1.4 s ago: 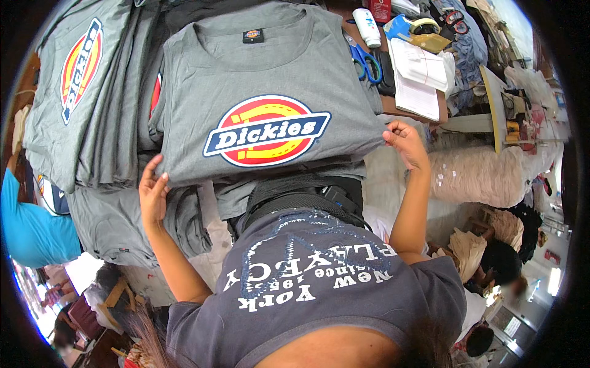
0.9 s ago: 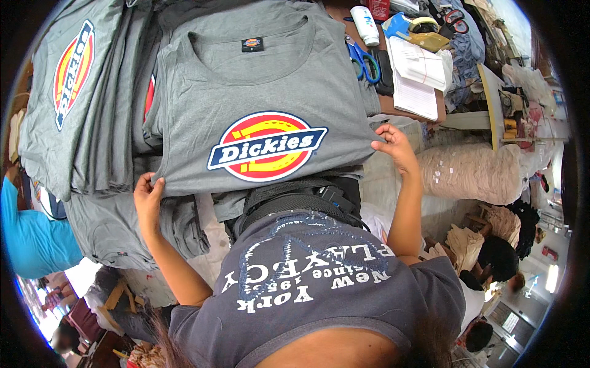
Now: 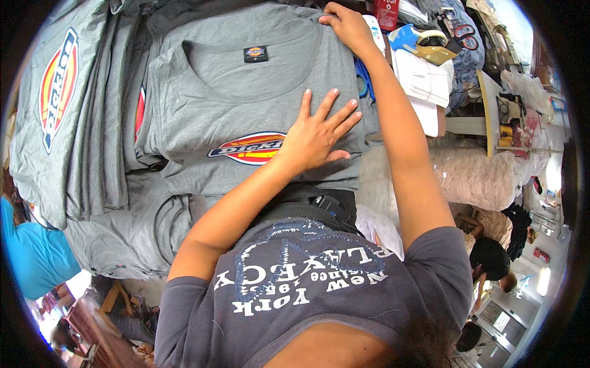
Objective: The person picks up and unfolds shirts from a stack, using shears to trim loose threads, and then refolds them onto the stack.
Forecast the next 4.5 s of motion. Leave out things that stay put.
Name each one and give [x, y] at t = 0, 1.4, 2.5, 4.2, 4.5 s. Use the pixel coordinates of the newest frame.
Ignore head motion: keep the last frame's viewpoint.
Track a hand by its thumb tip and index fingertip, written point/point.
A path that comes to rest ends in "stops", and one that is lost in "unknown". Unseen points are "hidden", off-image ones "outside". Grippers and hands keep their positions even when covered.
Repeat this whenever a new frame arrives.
gray Dickies tank top: [256, 129] [260, 129] [251, 96] outside hidden
left hand: [349, 156]/[361, 114] [167, 34]/[156, 35] outside unknown
right hand: [323, 18]/[329, 14] [320, 17]/[326, 13] outside unknown

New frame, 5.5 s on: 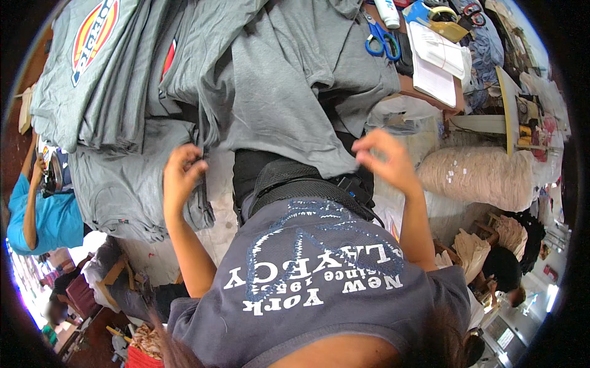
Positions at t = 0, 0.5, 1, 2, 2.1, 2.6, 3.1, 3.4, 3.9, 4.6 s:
gray Dickies tank top: [272, 87] [283, 56] [296, 49] [290, 74] [289, 73] [285, 68] [290, 72] [286, 68] [296, 72] [282, 42]
left hand: [204, 168]/[199, 155] [216, 35]/[211, 25] [232, 31]/[223, 30] [190, 16]/[169, 17] [192, 11]/[177, 12] [181, 5]/outside [208, 137]/[190, 124] [214, 135]/[184, 123] [152, 164]/[144, 142] [119, 57]/[120, 40]
right hand: [363, 158]/[360, 150] [415, 80]/[413, 68] [407, 82]/[400, 57] [380, 39]/[387, 32] [391, 18]/[399, 14] outside [386, 117]/[386, 113] [382, 123]/[383, 120] [435, 126]/[435, 116] [440, 18]/[437, 13]

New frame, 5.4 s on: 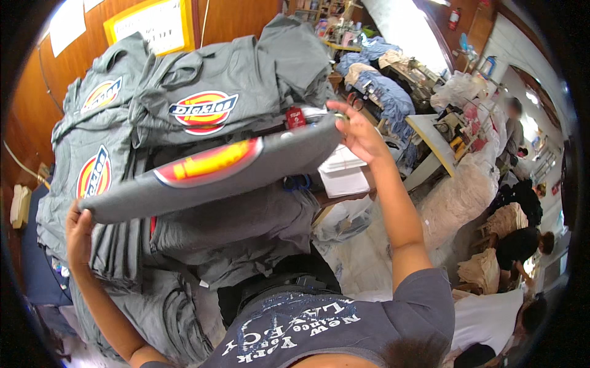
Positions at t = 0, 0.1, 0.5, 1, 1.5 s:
gray Dickies tank top: [217, 173] [210, 151] [205, 182] [185, 119] [237, 228]
left hand: [86, 210]/[91, 199] [63, 191]/[65, 176] unknown
right hand: [341, 122]/[331, 106] [350, 96]/[340, 78] [386, 53]/[377, 21] [346, 19]/[344, 9] [339, 228]/[338, 213]

